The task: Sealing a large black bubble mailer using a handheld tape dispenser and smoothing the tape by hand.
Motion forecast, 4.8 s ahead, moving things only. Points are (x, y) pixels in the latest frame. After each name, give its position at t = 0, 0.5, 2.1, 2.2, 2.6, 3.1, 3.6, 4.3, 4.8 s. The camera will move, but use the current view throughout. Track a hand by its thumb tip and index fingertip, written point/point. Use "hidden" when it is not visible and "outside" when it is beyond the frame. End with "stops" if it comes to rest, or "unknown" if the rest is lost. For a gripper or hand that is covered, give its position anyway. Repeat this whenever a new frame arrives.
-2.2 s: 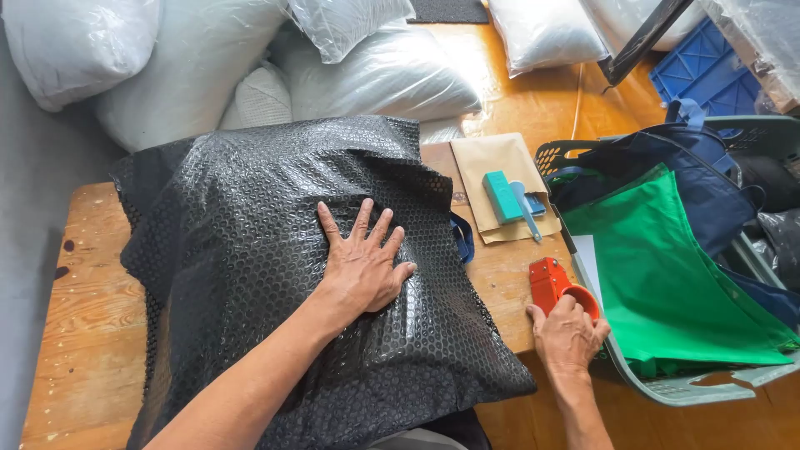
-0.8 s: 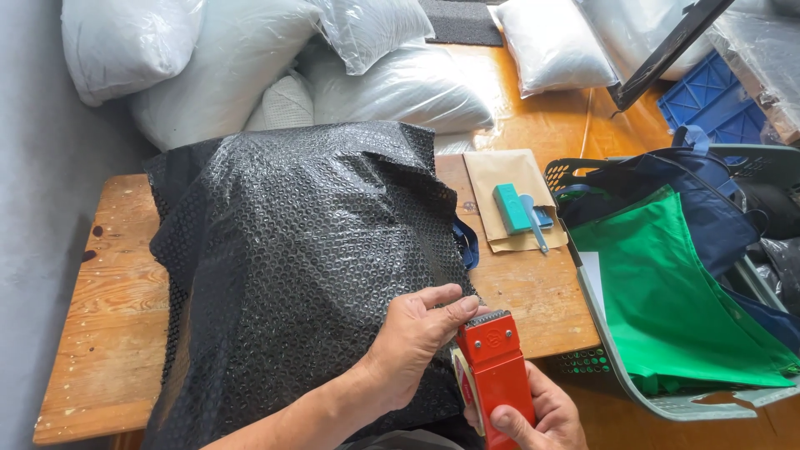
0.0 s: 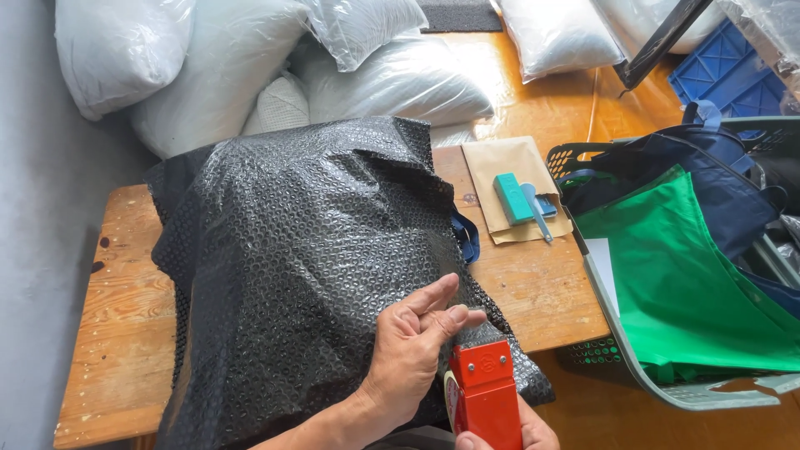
large black bubble mailer: (319, 285) (319, 285) (319, 285) (319, 285) (319, 285) (319, 285) (319, 285) (319, 285) (326, 265)
red tape dispenser: (485, 397) (497, 398) hidden (578, 290) (567, 296) (572, 285) stops
piece of clear tape: (475, 333) (479, 335) hidden (526, 293) (477, 285) (485, 294) (495, 299) (544, 290) (490, 271)
left hand: (460, 315)/(452, 276) (456, 305)/(461, 269) (543, 360)/(575, 330) (499, 335)/(517, 267) (406, 272)/(461, 251) (425, 303)/(467, 258) (480, 362)/(482, 269) (437, 238)/(429, 215) (408, 240)/(396, 234)

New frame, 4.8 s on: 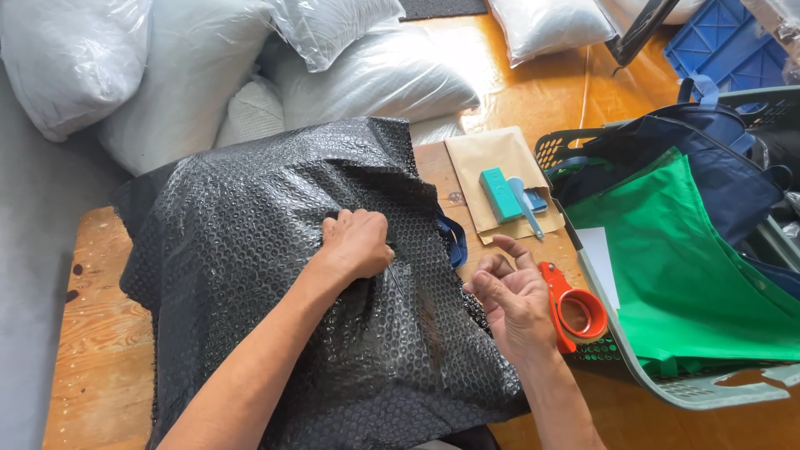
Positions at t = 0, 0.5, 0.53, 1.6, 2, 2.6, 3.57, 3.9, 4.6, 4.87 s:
large black bubble mailer: (300, 288) (298, 291) (298, 293) (292, 303) (299, 292) (308, 297) (313, 299) (305, 294) (312, 284) (317, 277)
piece of clear tape: (472, 288) (336, 394) (326, 396) (295, 313) (479, 194) (463, 212) (473, 200) (471, 191) (395, 229) (383, 236)
left hand: (387, 253)/(375, 247) (386, 249)/(384, 238) (385, 250)/(384, 234) (300, 244)/(299, 238) (346, 253)/(347, 247) (359, 252)/(356, 242) (373, 242)/(361, 238) (372, 245)/(369, 241) (370, 240)/(368, 239) (371, 236)/(369, 235)
right hand: (480, 275)/(501, 238) (345, 376)/(354, 299) (337, 377)/(347, 303) (326, 298)/(339, 254) (468, 225)/(521, 190) (435, 240)/(500, 192) (449, 222)/(509, 176) (445, 214)/(508, 162) (406, 230)/(417, 179) (393, 236)/(403, 187)

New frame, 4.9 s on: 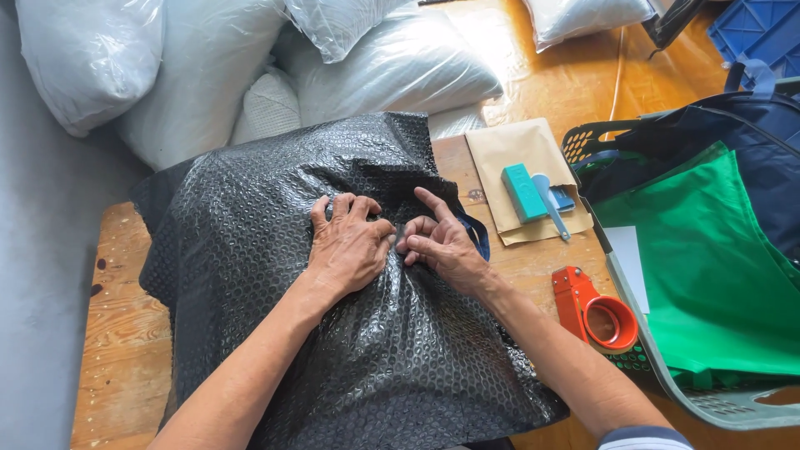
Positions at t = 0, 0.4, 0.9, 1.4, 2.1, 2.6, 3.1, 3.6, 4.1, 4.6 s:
left hand: (387, 239)/(386, 238) (392, 258)/(387, 232) (395, 260)/(388, 227) (395, 261)/(387, 228) (396, 261)/(388, 228) (396, 261)/(387, 225) (397, 257)/(387, 226) (391, 237)/(389, 228) (393, 230)/(391, 229) (395, 223)/(391, 225)
right hand: (410, 240)/(420, 187) (415, 233)/(424, 185) (405, 239)/(420, 189) (403, 242)/(418, 195) (394, 245)/(425, 199) (391, 238)/(420, 209) (399, 230)/(426, 210) (403, 280)/(394, 260) (382, 292)/(387, 236) (386, 283)/(399, 246)

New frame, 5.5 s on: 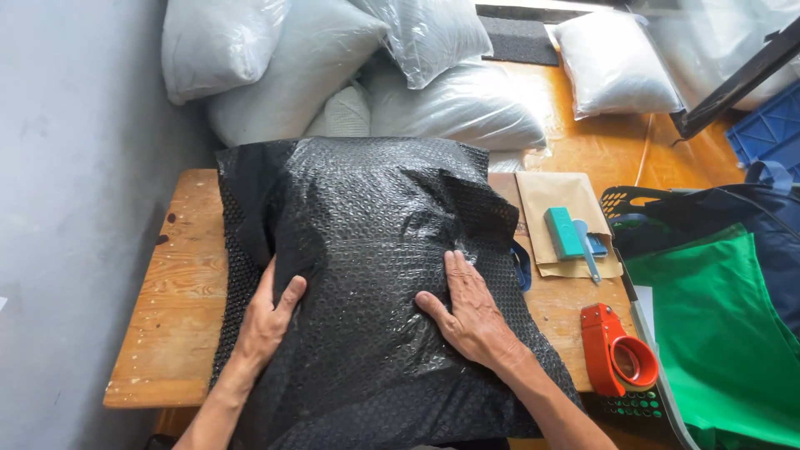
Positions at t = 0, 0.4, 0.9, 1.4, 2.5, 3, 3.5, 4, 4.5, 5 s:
large black bubble mailer: (375, 290) (368, 296) (369, 294) (359, 295) stops
red tape dispenser: (615, 351) (615, 351) (615, 351) (615, 351) (615, 351) (615, 351) (615, 351) (608, 342) (609, 324) (486, 393)
left hand: (300, 284)/(285, 252) (282, 283)/(274, 264) (259, 295)/(255, 298) (279, 284)/(274, 277) (217, 224)/(221, 225) (217, 261)/(204, 252) (282, 300)/(281, 278) (295, 312)/(277, 271) (290, 301)/(252, 271) (322, 380)/(382, 300)
right hand: (424, 298)/(449, 255) (428, 294)/(456, 251) (292, 350)/(290, 287) (291, 350)/(290, 290) (283, 351)/(285, 292) (281, 349)/(286, 288) (333, 332)/(340, 252) (583, 349)/(612, 360) (619, 336)/(604, 316) (508, 429)/(486, 390)

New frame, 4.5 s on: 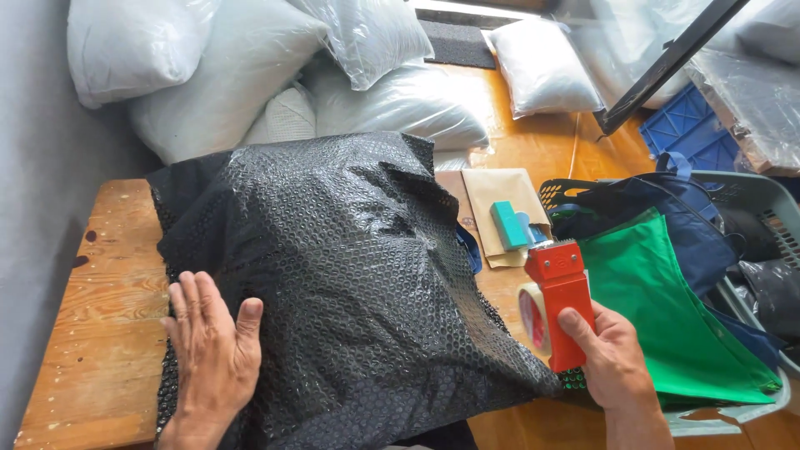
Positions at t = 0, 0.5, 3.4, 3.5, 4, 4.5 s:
red tape dispenser: (558, 306) (450, 382) (522, 353) (553, 317) (562, 312) (547, 327)
piece of clear tape: hidden hidden hidden hidden (341, 329) (366, 360)
left hand: (251, 307)/(206, 279) (295, 378)/(350, 296) (415, 449)/(413, 386) outside/(342, 344) (268, 432)/(322, 316) outside/(342, 337)
right hand: (567, 315)/(553, 299) (474, 411)/(452, 378) (497, 384)/(508, 345) (520, 339)/(547, 327) (536, 321)/(564, 328) (473, 339)/(465, 322)

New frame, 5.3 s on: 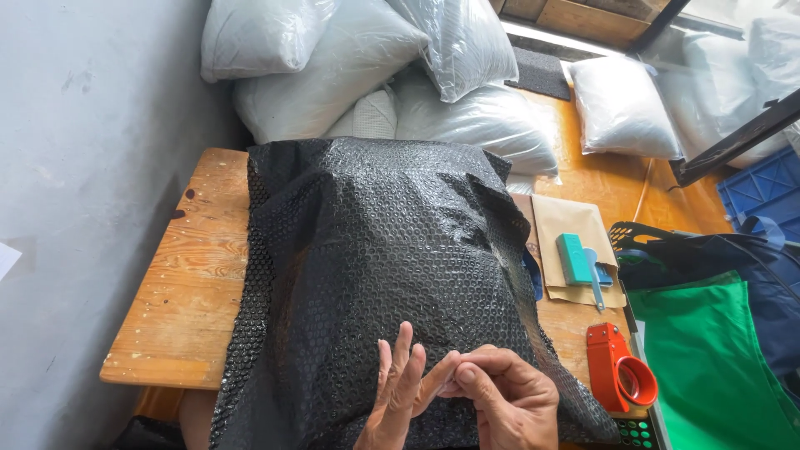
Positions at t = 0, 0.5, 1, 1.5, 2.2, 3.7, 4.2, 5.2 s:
piece of clear tape: (450, 379) (449, 380) (429, 377) (414, 293) (332, 234) (331, 258) stops
left hand: (442, 429)/(432, 354) (454, 419)/(423, 354) (434, 397)/(412, 347) (294, 264)/(294, 269) (279, 262)/(280, 258) (282, 266)/(285, 265) (279, 266)/(281, 268) (274, 267)/(277, 270)
right hand: (468, 372)/(465, 363) (464, 384)/(470, 375) (452, 395)/(462, 382) (422, 296)/(429, 272) (345, 226)/(365, 202) (334, 249)/(359, 219) (329, 251)/(339, 211) (304, 239)/(343, 200)

